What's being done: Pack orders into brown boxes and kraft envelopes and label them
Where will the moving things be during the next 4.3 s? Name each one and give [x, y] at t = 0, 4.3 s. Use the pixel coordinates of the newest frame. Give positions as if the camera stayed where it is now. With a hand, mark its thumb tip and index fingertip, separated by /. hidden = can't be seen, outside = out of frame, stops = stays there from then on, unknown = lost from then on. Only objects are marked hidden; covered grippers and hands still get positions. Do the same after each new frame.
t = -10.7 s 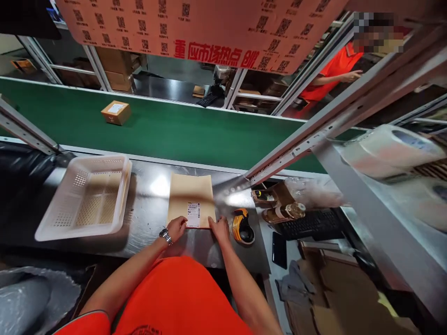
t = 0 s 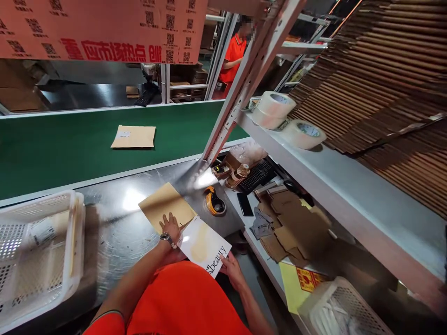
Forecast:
left hand: [180, 228]/[178, 218] [186, 232]/[178, 227]
right hand: [219, 255]/[219, 250] [299, 294]/[304, 283]

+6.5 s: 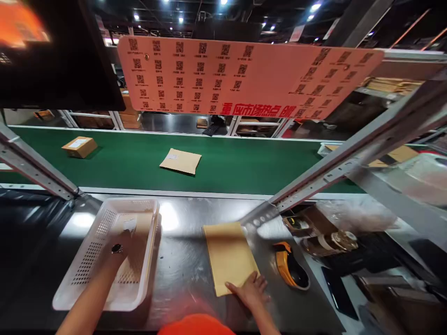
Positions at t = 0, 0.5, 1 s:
white shipping label: hidden [213, 254] [262, 312]
right hand: [229, 282]/[256, 274] [255, 267]/[235, 271] [268, 315]/[260, 303]

